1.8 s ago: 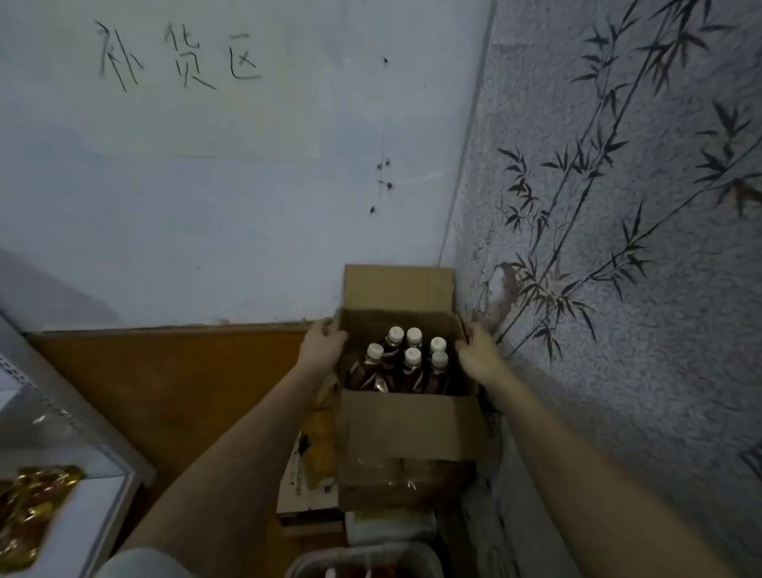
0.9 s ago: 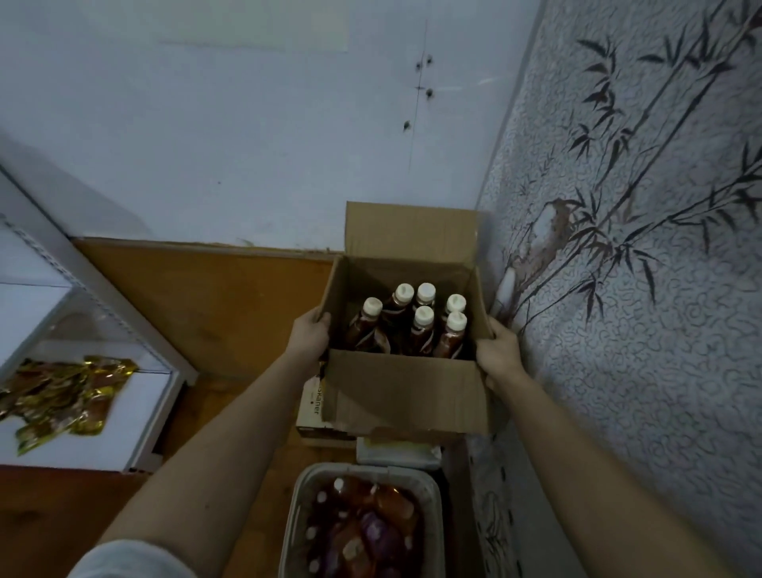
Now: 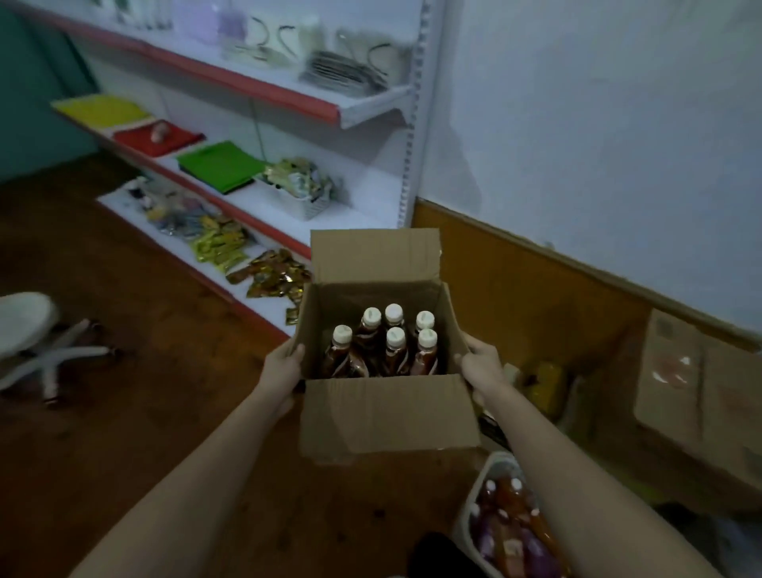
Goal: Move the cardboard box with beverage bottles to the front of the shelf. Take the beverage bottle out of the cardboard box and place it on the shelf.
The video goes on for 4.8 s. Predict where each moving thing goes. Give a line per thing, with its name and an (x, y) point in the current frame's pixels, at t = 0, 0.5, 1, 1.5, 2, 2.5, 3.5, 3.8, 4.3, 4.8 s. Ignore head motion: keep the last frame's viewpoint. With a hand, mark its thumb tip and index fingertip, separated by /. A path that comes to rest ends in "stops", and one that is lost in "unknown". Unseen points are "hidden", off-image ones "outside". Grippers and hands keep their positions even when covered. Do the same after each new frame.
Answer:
open cardboard box: (381, 348) (150, 312) outside outside outside outside outside outside outside outside
Nescafe coffee bottle: (338, 355) (104, 331) outside outside outside outside outside outside outside outside
Nescafe coffee bottle: (395, 355) (171, 320) outside outside outside outside outside outside outside outside
Nescafe coffee bottle: (368, 331) (134, 308) outside outside outside outside outside outside outside outside
Nescafe coffee bottle: (394, 319) (158, 292) outside outside outside outside outside outside outside outside
Nescafe coffee bottle: (424, 324) (190, 287) outside outside outside outside outside outside outside outside
Nescafe coffee bottle: (425, 355) (177, 292) outside outside outside outside outside outside outside outside
left hand: (301, 346)/(307, 336) (70, 348)/(76, 341) outside outside outside outside outside outside outside outside
right hand: (456, 350)/(450, 322) (220, 295)/(201, 282) (29, 257)/(8, 250) outside outside outside outside outside outside outside

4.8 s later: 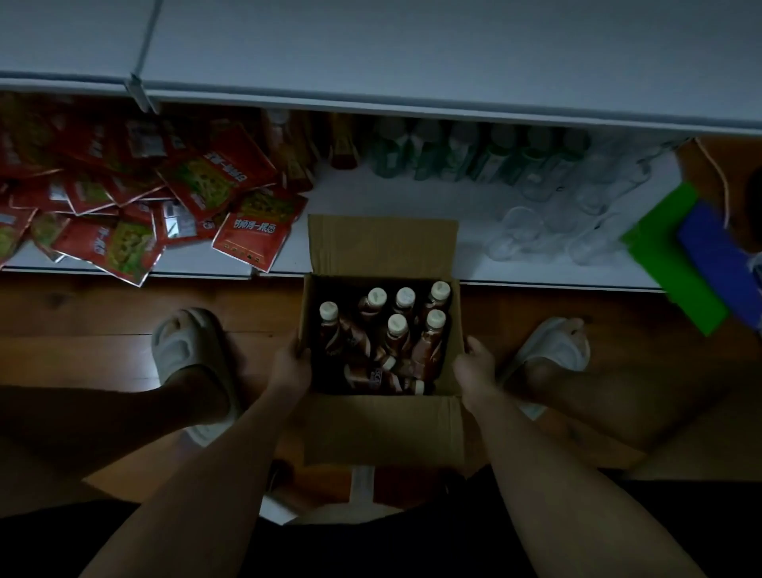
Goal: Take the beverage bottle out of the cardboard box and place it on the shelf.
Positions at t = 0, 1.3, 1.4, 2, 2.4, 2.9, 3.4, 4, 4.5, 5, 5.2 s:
open cardboard box: (382, 343) (384, 277) stops
Nescafe coffee bottle: (330, 334) (342, 342) (338, 339) (338, 282) (283, 110) outside outside outside outside outside outside
Nescafe coffee bottle: (394, 343) (403, 344) (401, 341) (407, 281) (419, 135) outside outside outside outside outside outside
left hand: (308, 350)/(310, 335) (346, 332)/(335, 317) (348, 331)/(337, 314) (341, 261)/(335, 232) (250, 22)/outside outside outside outside outside outside outside
right hand: (451, 350)/(455, 335) (394, 338)/(401, 318) (389, 337)/(399, 317) (411, 254)/(436, 231) (411, 24)/outside outside outside outside outside outside outside

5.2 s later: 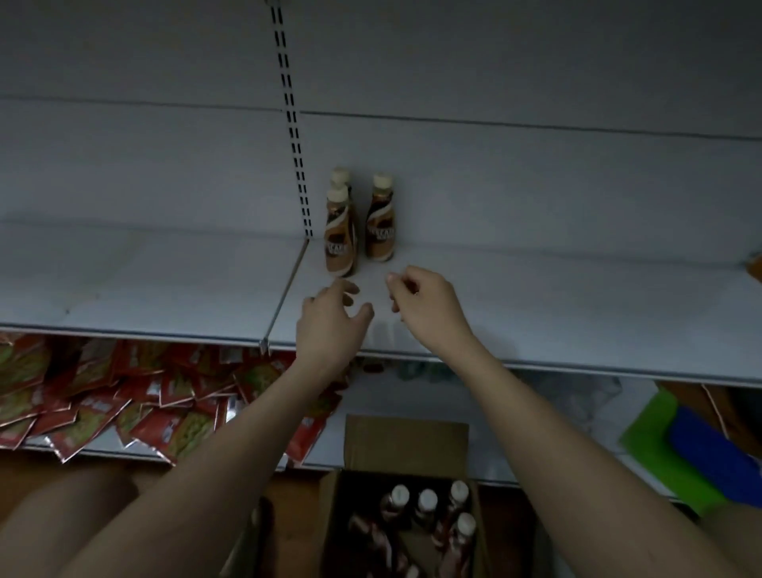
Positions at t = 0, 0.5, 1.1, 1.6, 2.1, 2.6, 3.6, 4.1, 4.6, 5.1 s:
Nescafe coffee bottle: (393, 505) (393, 505) (395, 501) (393, 505) (397, 486) (400, 447) (384, 281) (385, 281) (381, 249) (381, 232)
Nescafe coffee bottle: (424, 510) (424, 510) (426, 507) (428, 509) (445, 496) (461, 450) (438, 283) (436, 284) (423, 248) (415, 223)
left hand: (369, 301)/(358, 289) (388, 443)/(390, 437) (396, 518)/(390, 488) (396, 502)/(400, 487) (407, 469)/(400, 459) (403, 415)/(411, 397) (387, 242)/(394, 222) (398, 310)/(377, 257) (385, 270)/(370, 230) (385, 255)/(370, 220)
right hand: (388, 272)/(393, 302) (424, 415)/(432, 445) (419, 514)/(423, 489) (423, 504)/(425, 486) (442, 475)/(448, 466) (467, 410)/(466, 399) (450, 240)/(444, 229) (426, 293)/(445, 267) (414, 256)/(430, 243) (408, 232)/(421, 222)

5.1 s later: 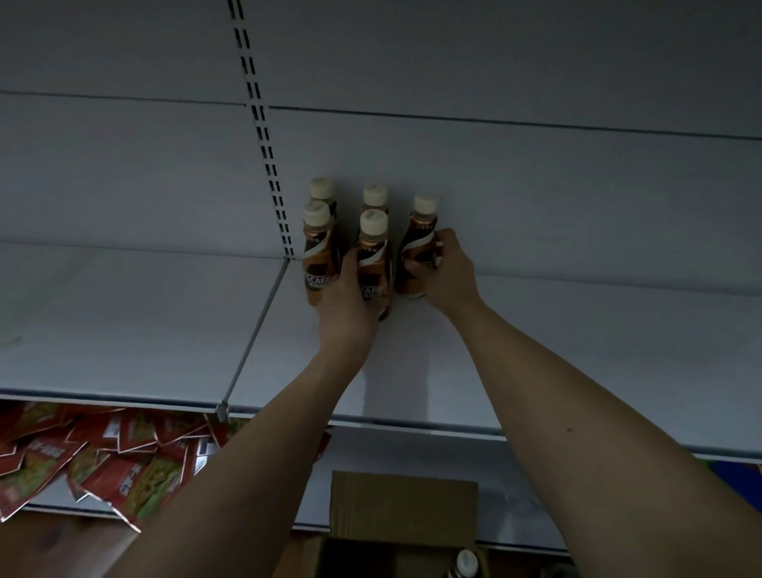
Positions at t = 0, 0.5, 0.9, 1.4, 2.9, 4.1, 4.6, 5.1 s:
Nescafe coffee bottle: (463, 566) (463, 566) (463, 566) (463, 566) outside (418, 519) (443, 425) (421, 352)
Nescafe coffee bottle: outside outside outside outside outside outside (585, 502) (534, 391)
left hand: (378, 294)/(360, 249) (378, 290)/(354, 268) (393, 337)/(377, 317) (396, 491)/(388, 491) outside (421, 485)/(425, 452) (444, 353)/(479, 360) (423, 297)/(455, 300)
right hand: (407, 264)/(424, 250) (412, 282)/(446, 262) (436, 301)/(442, 321) (439, 448)/(449, 487) outside (576, 494)/(560, 459) (615, 354)/(591, 354) (550, 300)/(532, 298)

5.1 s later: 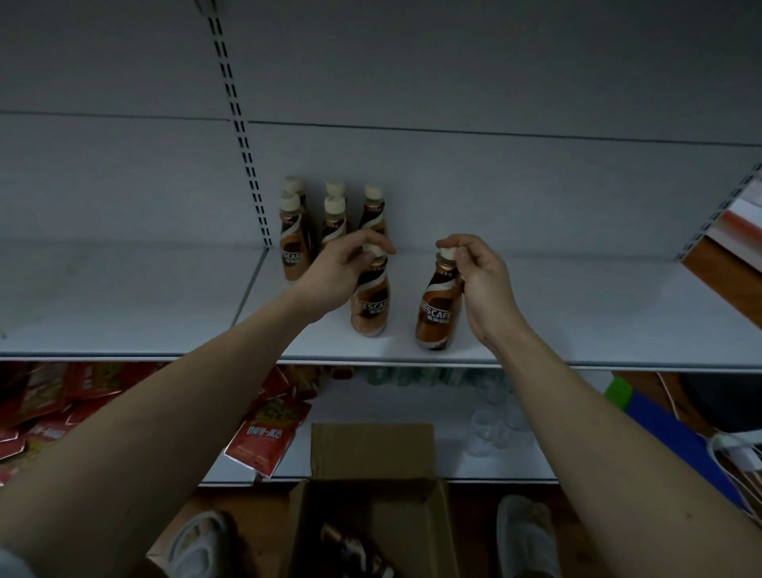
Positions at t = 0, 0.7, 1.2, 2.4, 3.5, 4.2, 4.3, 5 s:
Nescafe coffee bottle: (370, 294) (372, 284) (381, 263) (383, 245) stops
Nescafe coffee bottle: (439, 303) (438, 303) (431, 273) (403, 234) stops
Nescafe coffee bottle: (355, 553) (355, 553) (355, 553) (355, 553) (355, 553) (355, 553) (355, 553) (363, 537)
left hand: (368, 252)/(390, 252) (385, 309)/(360, 264) (386, 289)/(366, 254) (388, 274)/(366, 243) (382, 367)/(377, 365) (359, 541)/(368, 529) (358, 557)/(370, 538) (353, 545)/(355, 516)
right hand: (458, 250)/(442, 247) (422, 323)/(445, 288) (419, 289)/(435, 262) (389, 241)/(405, 225) (398, 341)/(410, 365) (388, 562)/(393, 569) outside outside

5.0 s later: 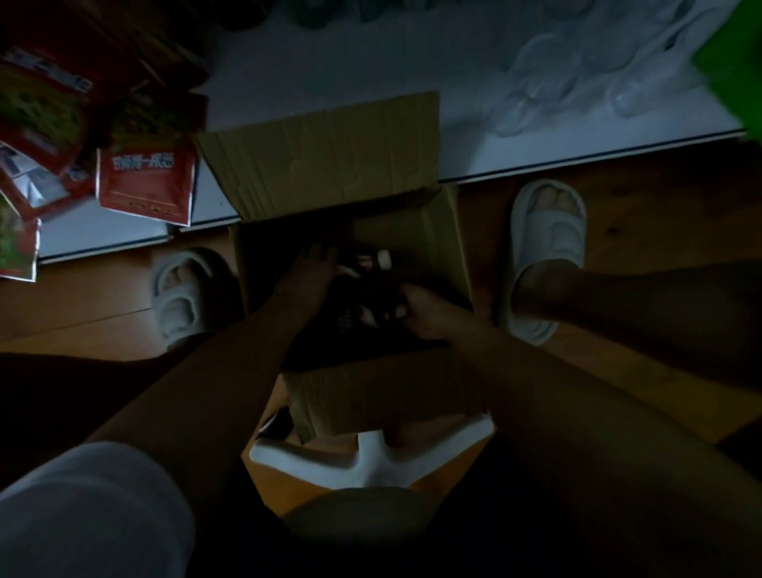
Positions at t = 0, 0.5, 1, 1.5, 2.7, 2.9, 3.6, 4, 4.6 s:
Nescafe coffee bottle: (345, 265) (317, 233) hidden hidden hidden hidden hidden hidden hidden
Nescafe coffee bottle: (363, 317) (407, 304) hidden hidden hidden hidden hidden hidden hidden
left hand: (334, 276)/(331, 244) (341, 289)/(301, 217) (149, 174)/outside unknown
right hand: (392, 314)/(386, 303) (430, 308)/(403, 264) unknown

